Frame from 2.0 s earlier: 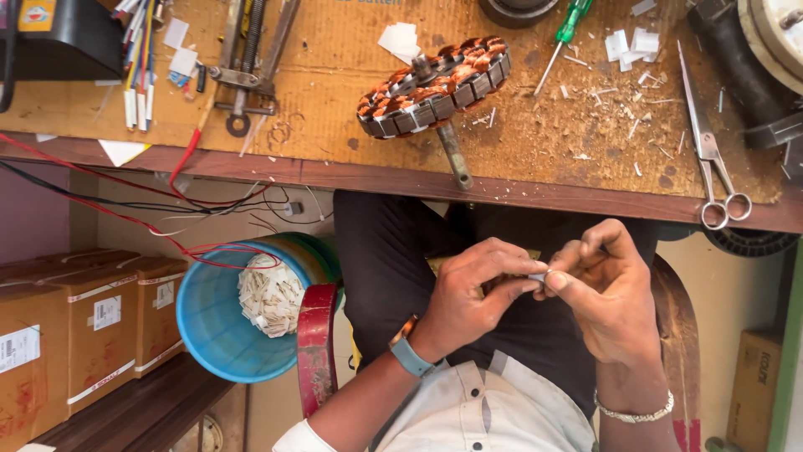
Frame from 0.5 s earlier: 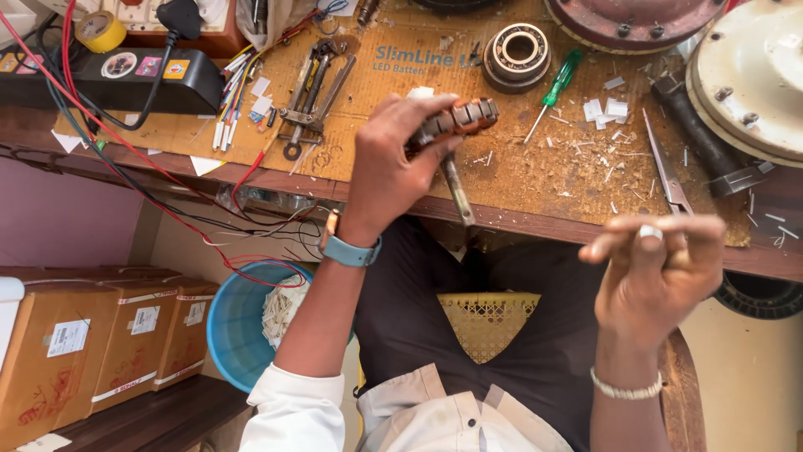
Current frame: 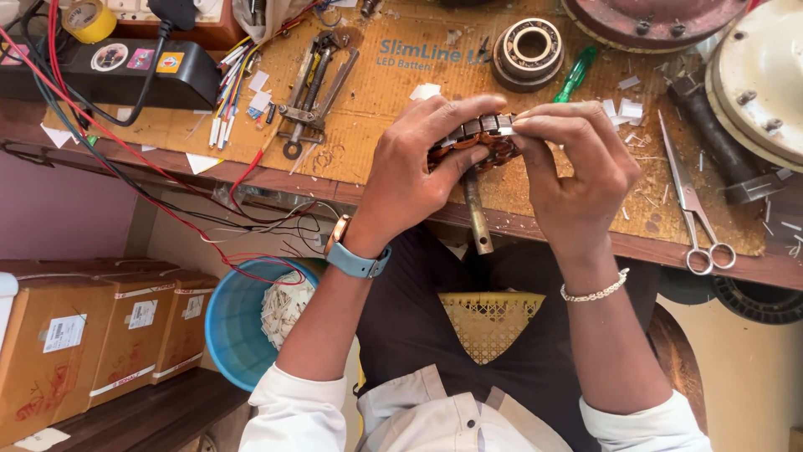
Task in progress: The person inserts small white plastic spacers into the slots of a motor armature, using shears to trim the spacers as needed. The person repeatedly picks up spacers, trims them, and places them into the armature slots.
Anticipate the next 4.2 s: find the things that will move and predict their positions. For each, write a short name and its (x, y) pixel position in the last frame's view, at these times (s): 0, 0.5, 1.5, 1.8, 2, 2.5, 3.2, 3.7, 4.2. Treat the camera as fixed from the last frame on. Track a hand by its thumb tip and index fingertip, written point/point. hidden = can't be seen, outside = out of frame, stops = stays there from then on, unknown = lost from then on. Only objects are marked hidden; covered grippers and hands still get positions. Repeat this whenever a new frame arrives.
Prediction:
copper-wound motor armature with shaft: (472, 138) (471, 139) (481, 155) (483, 152) (485, 149) (491, 150) (491, 151) (491, 142) (486, 128)
small white plastic spacer: (506, 129) (487, 133) (495, 154) (496, 151) (497, 148) (507, 145) (509, 149) (501, 139) (494, 128)
left hand: (484, 154)/(494, 90) (479, 153)/(489, 102) (485, 163)/(495, 115) (492, 160)/(495, 111) (493, 160)/(495, 113) (503, 156)/(494, 114) (505, 159)/(495, 120) (488, 152)/(493, 110) (494, 144)/(487, 105)
right hand: (515, 128)/(524, 126) (503, 133)/(505, 132) (511, 159)/(510, 147) (512, 158)/(509, 143) (516, 158)/(507, 144) (529, 150)/(516, 137) (527, 156)/(517, 145) (508, 141)/(506, 136) (513, 134)/(506, 121)

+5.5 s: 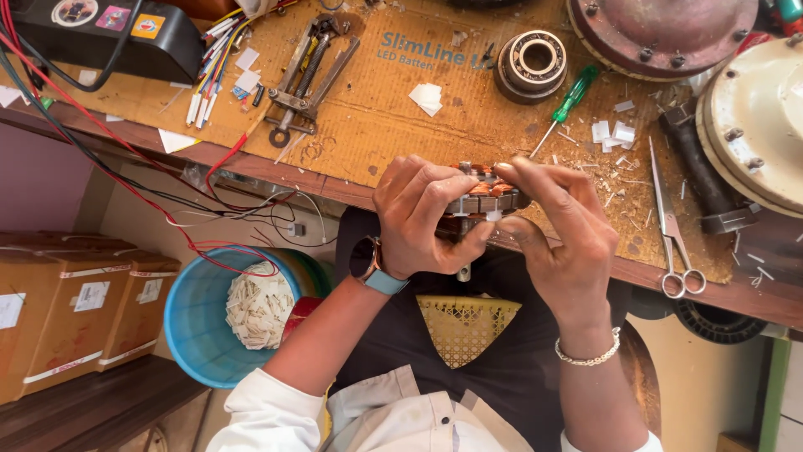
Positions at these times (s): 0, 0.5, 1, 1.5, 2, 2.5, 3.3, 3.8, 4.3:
copper-wound motor armature with shaft: (477, 196) (480, 197) (472, 200) (473, 199) (474, 200) (496, 194) (495, 190) (513, 202) (502, 199)
small white plastic spacer: (493, 216) (494, 219) hidden hidden hidden (506, 211) (499, 206) (534, 236) (520, 237)
left hand: (495, 218)/(470, 180) (492, 221)/(470, 188) (493, 235)/(470, 201) (493, 238)/(466, 206) (491, 235)/(467, 200) (499, 222)/(501, 182) (502, 210)/(505, 170) (518, 236)/(515, 204) (508, 231)/(512, 214)
right hand: (488, 215)/(520, 155) (490, 219)/(528, 154) (494, 228)/(526, 167) (484, 232)/(502, 198) (484, 230)/(503, 197) (504, 208)/(529, 167) (498, 187)/(519, 145) (571, 251)/(560, 243) (536, 251)/(526, 240)

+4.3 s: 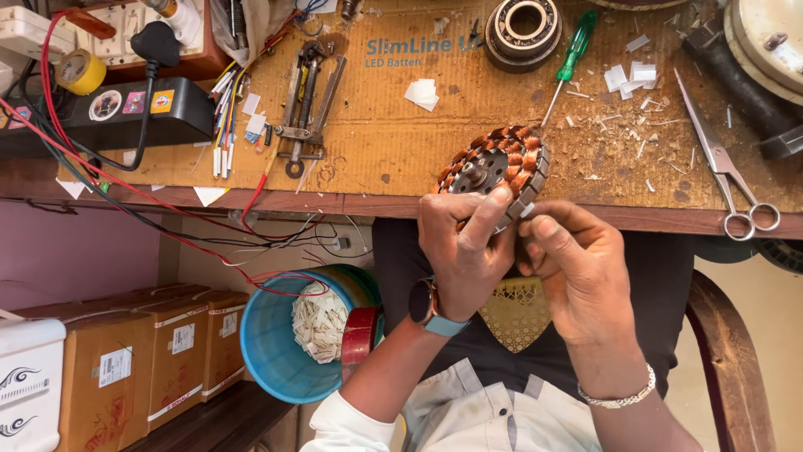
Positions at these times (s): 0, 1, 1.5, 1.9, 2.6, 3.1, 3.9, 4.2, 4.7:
copper-wound motor armature with shaft: (493, 178) (467, 148) (427, 141) (471, 156) (464, 164) (460, 166) (460, 165) (459, 158) (454, 159)
small white plastic spacer: (527, 211) (649, 269) (615, 229) (597, 227) (515, 166) (502, 164) (495, 170) (486, 161) (477, 162)
left hand: (511, 208)/(500, 194) (472, 168)/(469, 112) (427, 167)/(404, 71) (481, 178)/(486, 124) (461, 187)/(434, 115) (461, 189)/(421, 116) (478, 176)/(483, 127) (479, 167)/(485, 123) (466, 177)/(467, 125)
right hand: (545, 222)/(535, 213) (659, 274)/(647, 282) (614, 242)/(618, 230) (594, 211)/(616, 212) (516, 157)/(535, 150) (508, 158)/(512, 156) (511, 162)/(501, 151) (504, 155)/(495, 145) (489, 159)/(495, 146)

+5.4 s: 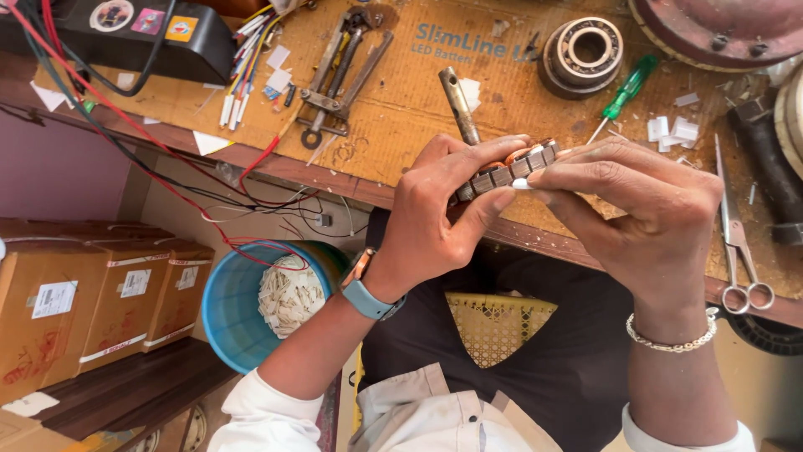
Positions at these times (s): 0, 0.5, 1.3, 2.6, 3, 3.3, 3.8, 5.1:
copper-wound motor armature with shaft: (499, 173) (501, 179) (501, 192) (497, 194) (498, 185) (500, 181) (519, 147) (512, 143)
small white plastic spacer: (521, 183) (522, 193) (525, 215) hidden hidden hidden hidden hidden
left hand: (511, 196)/(518, 139) (512, 198)/(525, 145) (517, 230)/(534, 165) (520, 231)/(483, 175) (476, 215)/(479, 205) (469, 214)/(486, 170) (523, 189)/(523, 117) (525, 168)/(545, 107)
right hand: (541, 181)/(544, 167) (538, 202)/(537, 190) (520, 210)/(550, 166) (530, 217)/(541, 179) (532, 212)/(545, 174) (530, 206)/(546, 169) (537, 172)/(571, 108) (691, 133)/(684, 113)

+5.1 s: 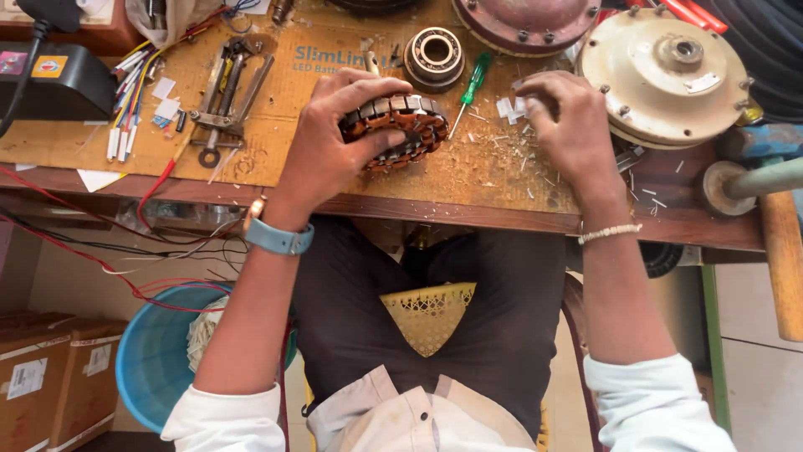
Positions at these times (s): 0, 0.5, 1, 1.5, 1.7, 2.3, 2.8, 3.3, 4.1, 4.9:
copper-wound motor armature with shaft: (394, 128) (375, 108) (400, 120) stops
small white plastic spacer: hidden hidden hidden (544, 84) (560, 77) (515, 272) (520, 281) (526, 289) (501, 271) (498, 266)
steel shears: (624, 161) (624, 161) (624, 161) (624, 161) (624, 161) (624, 161) (624, 161) (624, 161) (601, 254) (505, 336)
left hand: (403, 141)/(403, 84) (369, 105)/(356, 37) (337, 137)/(340, 105) outside/(604, 408) (575, 446)/(604, 400) (515, 280)/(515, 264) (520, 294)/(527, 290) (514, 294)/(516, 291) (494, 263)/(496, 267) (491, 262)/(491, 261)
right hand: (528, 100)/(520, 87) (511, 100)/(512, 93) (532, 82)/(536, 76) (551, 87)/(558, 74) (567, 76)/(576, 65) (524, 283)/(533, 269) (522, 289)/(537, 287) (567, 288)/(599, 280) (598, 302)/(625, 255) (501, 399)/(479, 352)

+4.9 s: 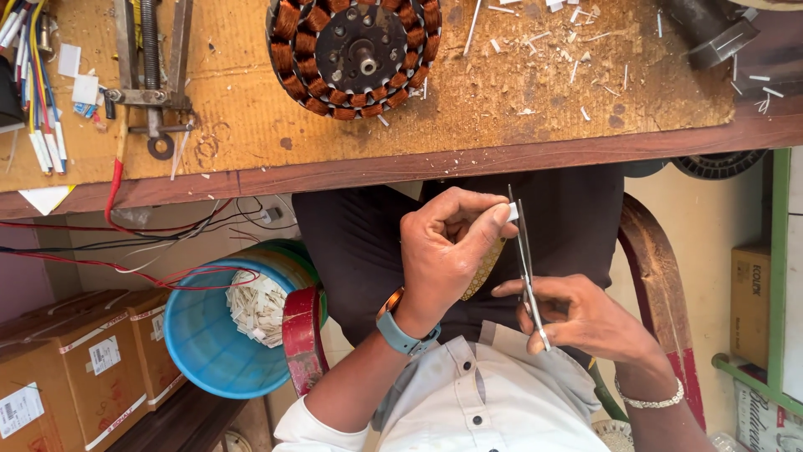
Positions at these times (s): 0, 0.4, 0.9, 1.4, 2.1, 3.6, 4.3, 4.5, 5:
small white plastic spacer: (512, 212) (510, 209) (502, 205) (502, 203) (499, 202) (500, 206) (519, 219) (512, 213) (530, 220)
steel shears: (527, 284) (527, 278) (523, 278) (524, 280) (522, 274) (661, 132) (683, 53) stops
left hand: (502, 210)/(503, 206) (503, 209)/(503, 202) (495, 204)/(496, 198) (492, 204)/(495, 196) (492, 199)/(494, 194) (491, 213)/(497, 203) (507, 226)/(515, 212) (508, 226)/(502, 201) (530, 244)/(532, 220)
right hand: (525, 352)/(499, 297) (524, 349)/(501, 303) (525, 351)/(501, 311) (526, 354)/(501, 316) (523, 337)/(507, 315) (666, 184)/(696, 160) (631, 132)/(634, 103) (539, 231)/(529, 210) (549, 216)/(554, 199)

